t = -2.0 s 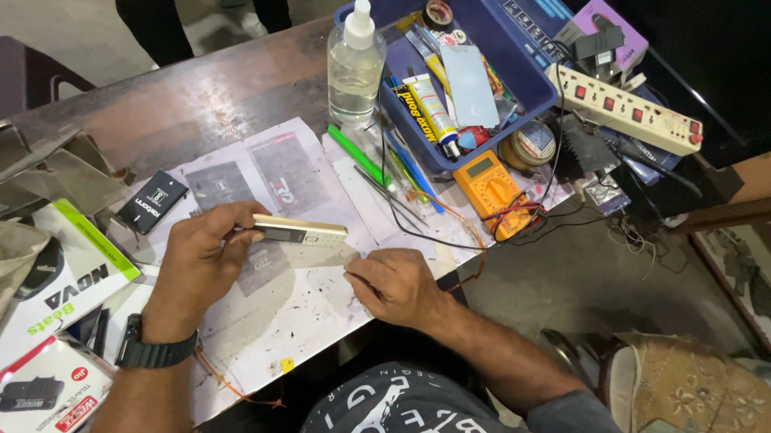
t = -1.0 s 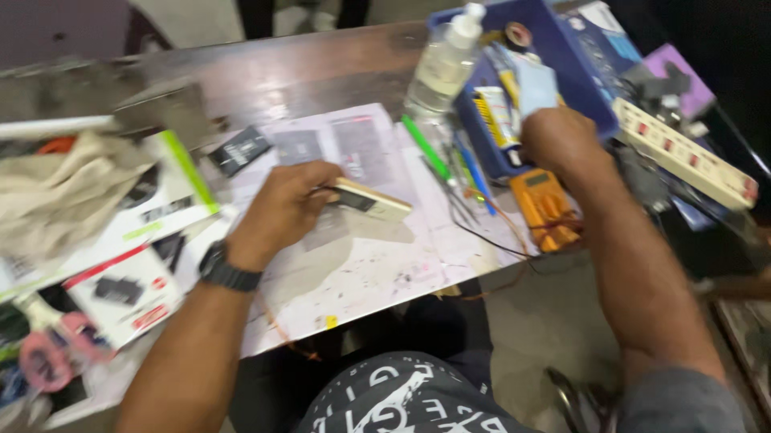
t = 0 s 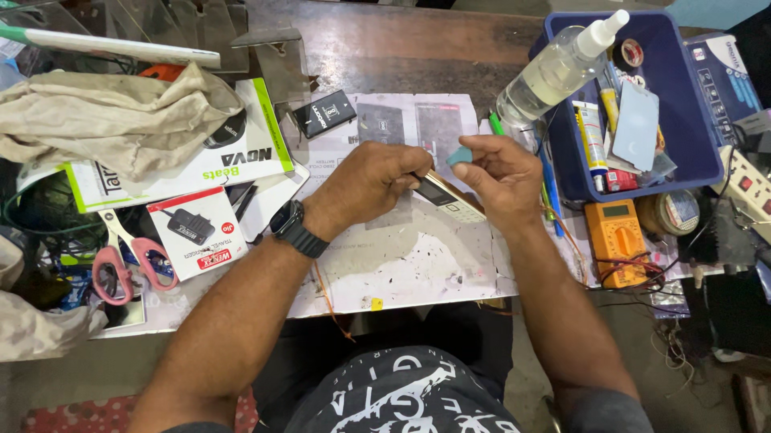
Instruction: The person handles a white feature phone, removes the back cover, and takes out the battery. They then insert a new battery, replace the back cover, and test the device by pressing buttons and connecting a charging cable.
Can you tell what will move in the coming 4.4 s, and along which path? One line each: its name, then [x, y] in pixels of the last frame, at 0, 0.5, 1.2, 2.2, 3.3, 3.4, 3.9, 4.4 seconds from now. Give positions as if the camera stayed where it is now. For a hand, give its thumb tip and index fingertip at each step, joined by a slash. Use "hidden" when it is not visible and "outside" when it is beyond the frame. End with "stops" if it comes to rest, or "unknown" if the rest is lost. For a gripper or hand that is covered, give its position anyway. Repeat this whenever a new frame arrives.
white and gold feature phone: [447, 197] [436, 197] [424, 207] [390, 220] [347, 244] [346, 246] [394, 232] [425, 211]
small blue pry pick: [459, 158] [446, 173] [460, 162] [431, 165] [431, 170] [432, 171] [445, 176] [491, 188]
right hand: [458, 169]/[464, 140] [443, 181]/[449, 156] [468, 164]/[471, 148] [438, 171]/[444, 158] [437, 174]/[443, 159] [438, 174]/[443, 159] [455, 179]/[458, 169] [485, 195]/[486, 175]

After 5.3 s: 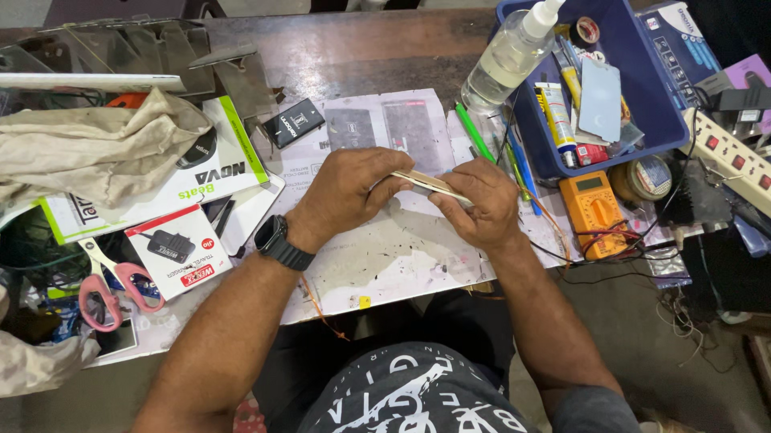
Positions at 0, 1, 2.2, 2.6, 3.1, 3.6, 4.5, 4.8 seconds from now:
white and gold feature phone: [431, 188] [429, 151] [300, 205] [285, 223] stops
left hand: [410, 185]/[409, 164] [376, 138]/[385, 129] [399, 160]/[386, 126] [396, 160]/[393, 128] [443, 183]/[412, 133] [449, 188]/[413, 135] [445, 189]/[411, 138] [449, 194]/[411, 140]
right hand: [431, 195]/[441, 181] [477, 172]/[489, 152] [359, 233]/[361, 216] [318, 278]/[335, 249] [330, 283]/[350, 258] stops

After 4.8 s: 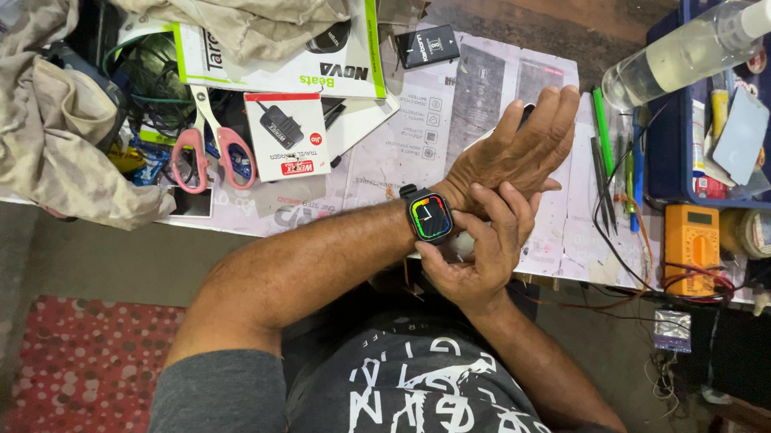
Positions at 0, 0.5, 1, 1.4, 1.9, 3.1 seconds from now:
white and gold feature phone: [526, 117] [516, 139] [510, 119] [499, 91] [493, 110] [494, 105]
left hand: [555, 182]/[551, 111] [519, 158]/[497, 112] [510, 144]/[509, 97] [487, 77]/[524, 76] [490, 71]/[523, 94] [484, 52]/[530, 86]
right hand: [420, 237]/[453, 219] [447, 273]/[491, 231] [585, 57]/[620, 43] [572, 73]/[549, 47] [546, 76]/[538, 66] [547, 77]/[545, 70]

